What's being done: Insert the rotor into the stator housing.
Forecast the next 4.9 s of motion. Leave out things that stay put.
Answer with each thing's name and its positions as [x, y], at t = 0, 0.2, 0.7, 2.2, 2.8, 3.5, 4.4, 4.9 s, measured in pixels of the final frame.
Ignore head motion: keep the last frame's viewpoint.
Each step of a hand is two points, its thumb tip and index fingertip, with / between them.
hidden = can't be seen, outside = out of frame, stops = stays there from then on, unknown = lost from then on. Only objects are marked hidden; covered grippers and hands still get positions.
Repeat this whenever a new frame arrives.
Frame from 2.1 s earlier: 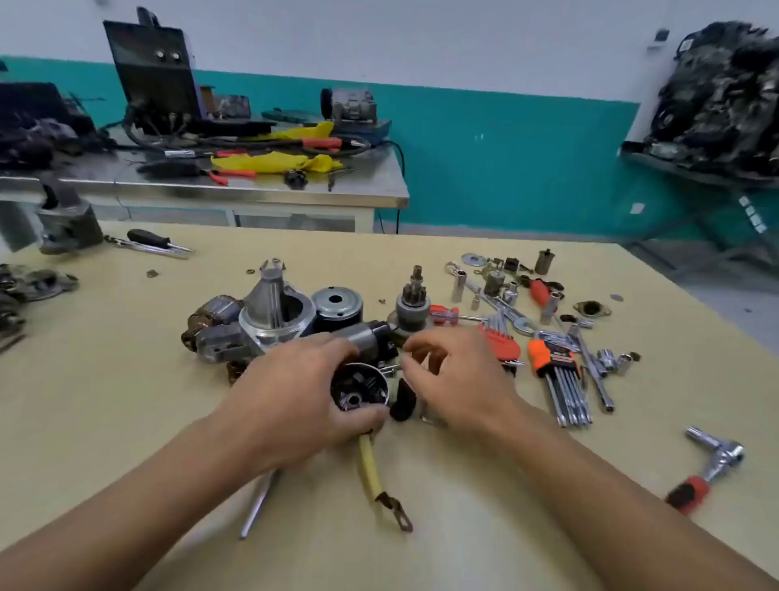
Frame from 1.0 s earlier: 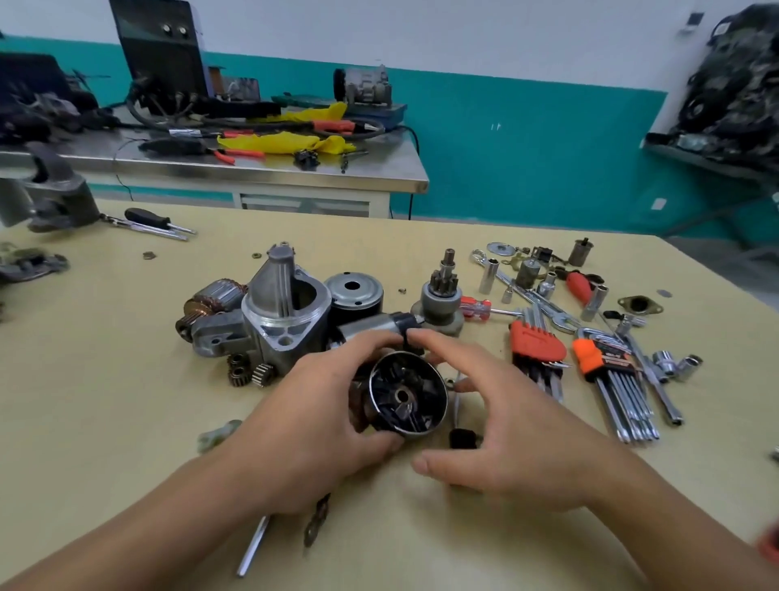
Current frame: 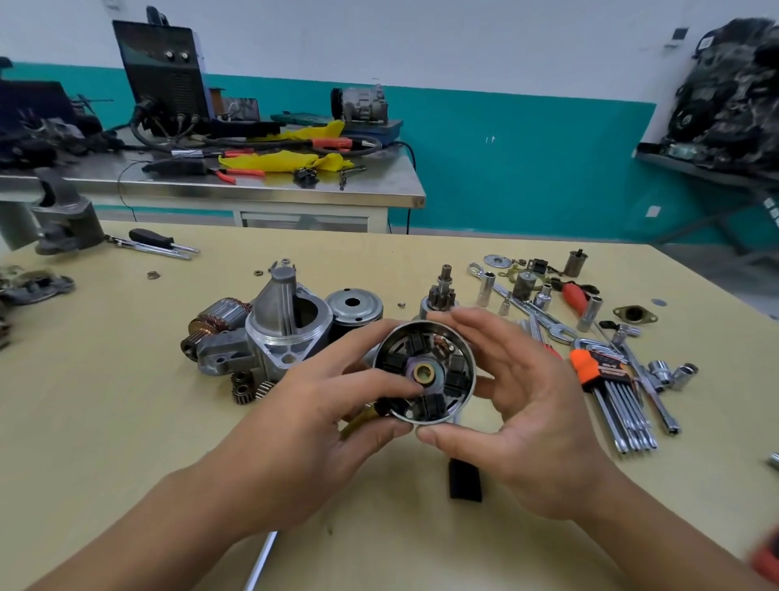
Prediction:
silver motor end cap with yellow cable: [424, 373] [423, 373] [401, 365] [281, 265] [241, 252] [390, 440] [398, 456] [398, 456]
black cylindrical stator housing: [354, 312] [354, 312] [354, 312] [357, 311] [402, 233] [521, 352] [510, 356] [501, 357]
rotor with copper windings: [218, 322] [218, 322] [218, 322] [218, 322] [218, 322] [218, 322] [220, 317] [379, 269]
left hand: [409, 427]/[426, 391] [409, 421]/[430, 380] [411, 391]/[414, 350] [244, 251]/[314, 250] [204, 232]/[275, 239] [387, 387]/[411, 390] [250, 320]/[206, 339] [477, 325]/[387, 287]
right hand: [418, 423]/[447, 303] [418, 424]/[447, 306] [431, 368]/[421, 311] [350, 325]/[340, 259] [395, 246]/[393, 175] [531, 315]/[462, 320] [521, 314]/[460, 322] [524, 313]/[478, 321]

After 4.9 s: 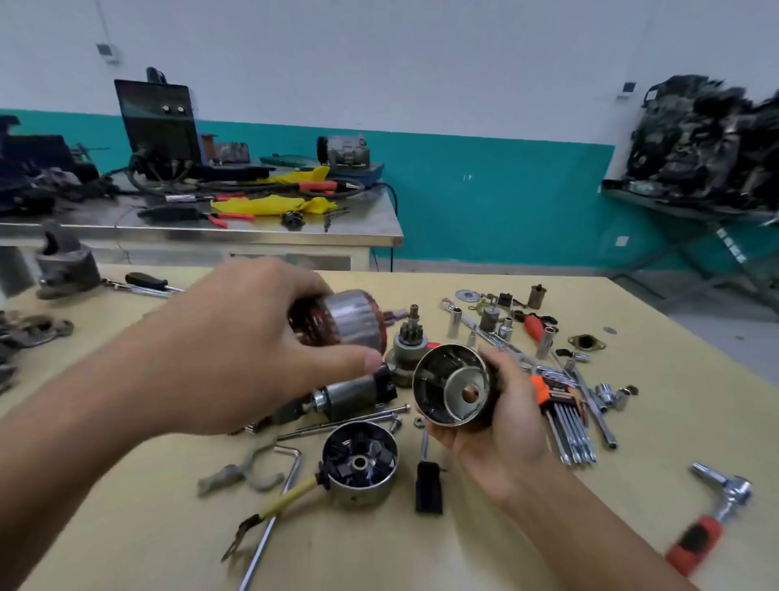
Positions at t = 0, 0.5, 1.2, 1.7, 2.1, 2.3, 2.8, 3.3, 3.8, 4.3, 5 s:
silver motor end cap with yellow cable: [359, 463] [359, 463] [359, 463] [359, 463] [359, 463] [359, 463] [359, 463] [359, 463] [359, 463] [368, 463] [402, 398]
black cylindrical stator housing: [455, 385] [461, 397] [471, 390] [469, 395] [482, 403] [481, 396] [470, 373] [427, 324] [427, 333] [479, 363] [458, 352]
rotor with copper windings: [343, 320] [428, 385] [422, 375] [438, 378] [470, 399] [461, 390] [441, 369] [380, 346] [396, 360] [463, 363] [432, 374]
left hand: [404, 365]/[352, 333] [466, 417]/[421, 336] [473, 397]/[418, 349] [493, 387]/[426, 338] [490, 340]/[446, 330] [453, 329]/[447, 312] [407, 326]/[419, 327] [370, 338]/[382, 352] [400, 329]/[423, 352] [374, 533]/[389, 406] [416, 454]/[419, 370]
right hand: [471, 348]/[436, 355] [443, 353]/[417, 356] [469, 343]/[447, 347] [458, 348]/[433, 350] [469, 347]/[455, 358] [474, 340]/[453, 345] [471, 329]/[470, 334] [411, 299]/[429, 284] [420, 308]/[420, 298] [498, 318]/[479, 317] [452, 329]/[446, 324]

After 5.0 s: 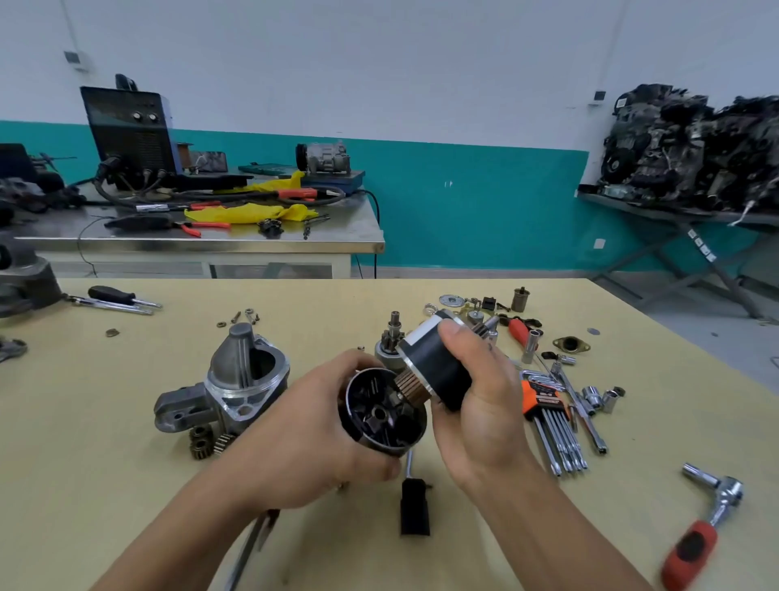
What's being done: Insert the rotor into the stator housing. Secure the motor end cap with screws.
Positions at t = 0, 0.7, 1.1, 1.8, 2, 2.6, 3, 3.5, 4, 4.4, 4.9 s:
silver motor end cap with yellow cable: [382, 412] [410, 396] [403, 400] [381, 410] [375, 413] [366, 424] [382, 383] [424, 382] [384, 361] [493, 317] [364, 351]
black cylindrical stator housing: [441, 359] [445, 354] [429, 359] [410, 374] [405, 376] [396, 383] [421, 363] [431, 433] [366, 408] [457, 340] [376, 402]
rotor with copper windings: [414, 384] [420, 376] [477, 323] [464, 340] [463, 343] [457, 360] hidden hidden hidden hidden hidden
left hand: [398, 472]/[400, 380] [391, 365]/[438, 382] [391, 356]/[436, 366] [370, 349]/[426, 381] [365, 347]/[423, 385] [353, 349]/[382, 384] [357, 340]/[427, 353] [466, 459]/[430, 349] [419, 410]/[385, 335] [375, 374]/[342, 305] [390, 357]/[402, 348]
right hand: [432, 336]/[427, 330] [450, 317]/[444, 310] [428, 319]/[434, 311] [414, 341]/[406, 317] [411, 342]/[408, 320] [390, 359]/[400, 325] [411, 316]/[400, 326] [440, 352]/[404, 343] [376, 354]/[350, 350] [493, 301]/[445, 303] [388, 313]/[344, 384]

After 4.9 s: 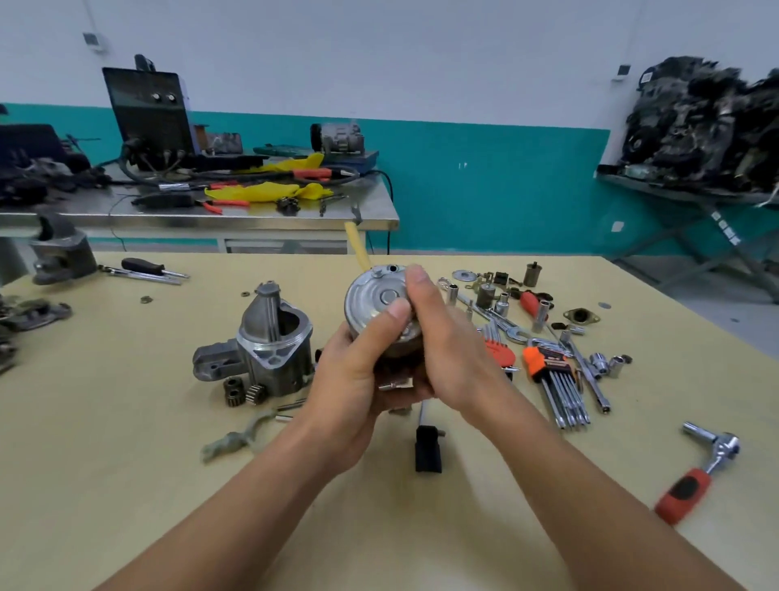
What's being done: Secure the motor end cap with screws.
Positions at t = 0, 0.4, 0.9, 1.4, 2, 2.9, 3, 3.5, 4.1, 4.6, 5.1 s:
silver motor end cap with yellow cable: [383, 305] [344, 283] [363, 298] [367, 310] [375, 318] [393, 339] [392, 334] [384, 307] [355, 287] [356, 292] [357, 293]
black cylindrical stator housing: [394, 350] [347, 333] [327, 316] [330, 314] [336, 320] [356, 306] [354, 303] [336, 307] [331, 330] stops
long through bolt: [365, 386] [365, 386] [369, 387] [443, 312] [433, 242] [425, 311] [430, 310] [376, 274] [353, 251] [355, 258] [357, 258]
long through bolt: [361, 392] [361, 392] [361, 392] [361, 392] [361, 392] [361, 392] [361, 392] [361, 392] [351, 391] [407, 232] [374, 280]
left hand: [408, 306]/[418, 306] [352, 285]/[361, 278] [372, 306]/[365, 294] [380, 324]/[353, 294] [390, 336]/[364, 304] [429, 369]/[358, 263] [423, 371]/[356, 265] [403, 332]/[357, 270] [320, 269]/[356, 270] [334, 272]/[340, 275] [328, 273]/[336, 276]
right hand: [407, 264]/[364, 336] [393, 378]/[392, 367] [411, 381]/[416, 384] [459, 297]/[461, 313] [467, 216]/[458, 229] [426, 315]/[437, 359] [458, 288]/[445, 340] [445, 254]/[427, 274] [379, 378]/[377, 380] [465, 252]/[466, 260] [409, 294]/[406, 295]

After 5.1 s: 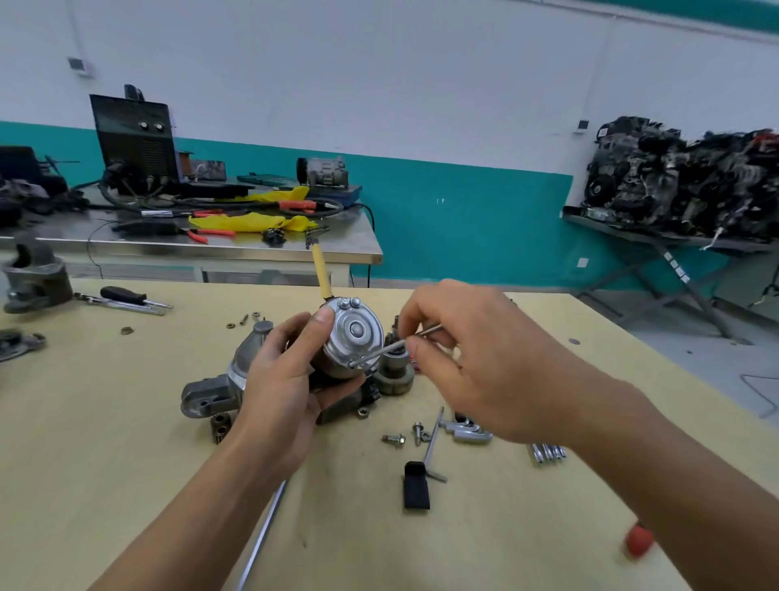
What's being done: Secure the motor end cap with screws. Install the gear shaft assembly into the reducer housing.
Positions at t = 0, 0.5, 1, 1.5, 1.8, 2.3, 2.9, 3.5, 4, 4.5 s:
silver motor end cap with yellow cable: [352, 334] [357, 335] [360, 354] [386, 356] [375, 340] [352, 336] [185, 288] [186, 357] [215, 346] [203, 349]
black cylindrical stator housing: [329, 364] [335, 368] [344, 395] [379, 408] [373, 393] [275, 344] [135, 275] [162, 350] [196, 334] [175, 337]
long through bolt: [354, 302] [368, 308] [383, 315] [400, 322] [380, 305] [358, 295] [200, 252] hidden hidden hidden
long through bolt: [396, 345] [392, 362] [390, 378] [387, 392] [387, 372] [364, 388] [178, 328] hidden hidden hidden
left hand: [328, 316]/[330, 315] [344, 312]/[334, 314] [349, 321]/[367, 329] [376, 326]/[395, 331] [372, 329]/[381, 321] [360, 318]/[373, 299] [209, 274]/[181, 228] [211, 363]/[184, 332] [239, 343]/[203, 318] [220, 343]/[172, 316]
right hand: [405, 339]/[403, 340] [333, 392]/[343, 270] [367, 282]/[340, 326] [428, 252]/[379, 277] [424, 194]/[387, 217] [387, 266]/[344, 286] [365, 257]/[339, 275] [392, 334]/[366, 350] [405, 330]/[377, 355] [370, 350]/[354, 381]

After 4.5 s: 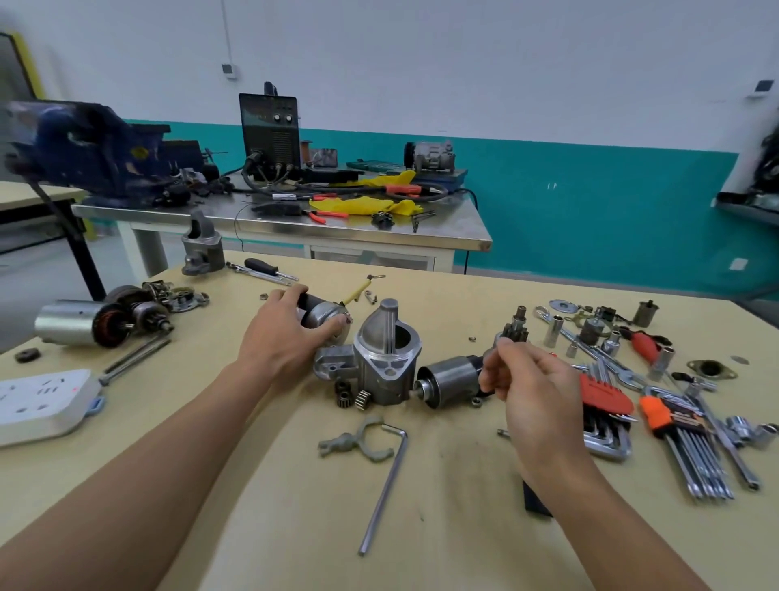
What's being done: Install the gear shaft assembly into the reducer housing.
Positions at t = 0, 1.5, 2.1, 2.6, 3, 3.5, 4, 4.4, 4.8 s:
silver motor end cap with yellow cable: [327, 319] [344, 318] stops
black cylindrical stator housing: [306, 306] [319, 308] [321, 310] stops
gear shaft assembly with pinion: [514, 336] [513, 349] [504, 351] [450, 422] [455, 422] stops
gray plastic fork lever: [355, 441] [355, 441] [355, 441] [355, 436] [416, 425] [422, 426] [425, 432] [420, 431] [420, 427]
left hand: [344, 316]/[304, 287] [336, 308]/[321, 299] [353, 369]/[327, 364] [337, 444]/[337, 433] [402, 427]/[405, 429] [419, 428]/[433, 421] [416, 450]/[441, 408] [396, 454]/[427, 403] [399, 435]/[411, 420]
right hand: [496, 339]/[479, 369] [489, 349]/[504, 333] [493, 333]/[510, 304] [432, 420]/[433, 384] [443, 431]/[439, 386] [446, 441]/[437, 388] [456, 466]/[438, 381] [449, 458]/[438, 386] [452, 454]/[438, 385]

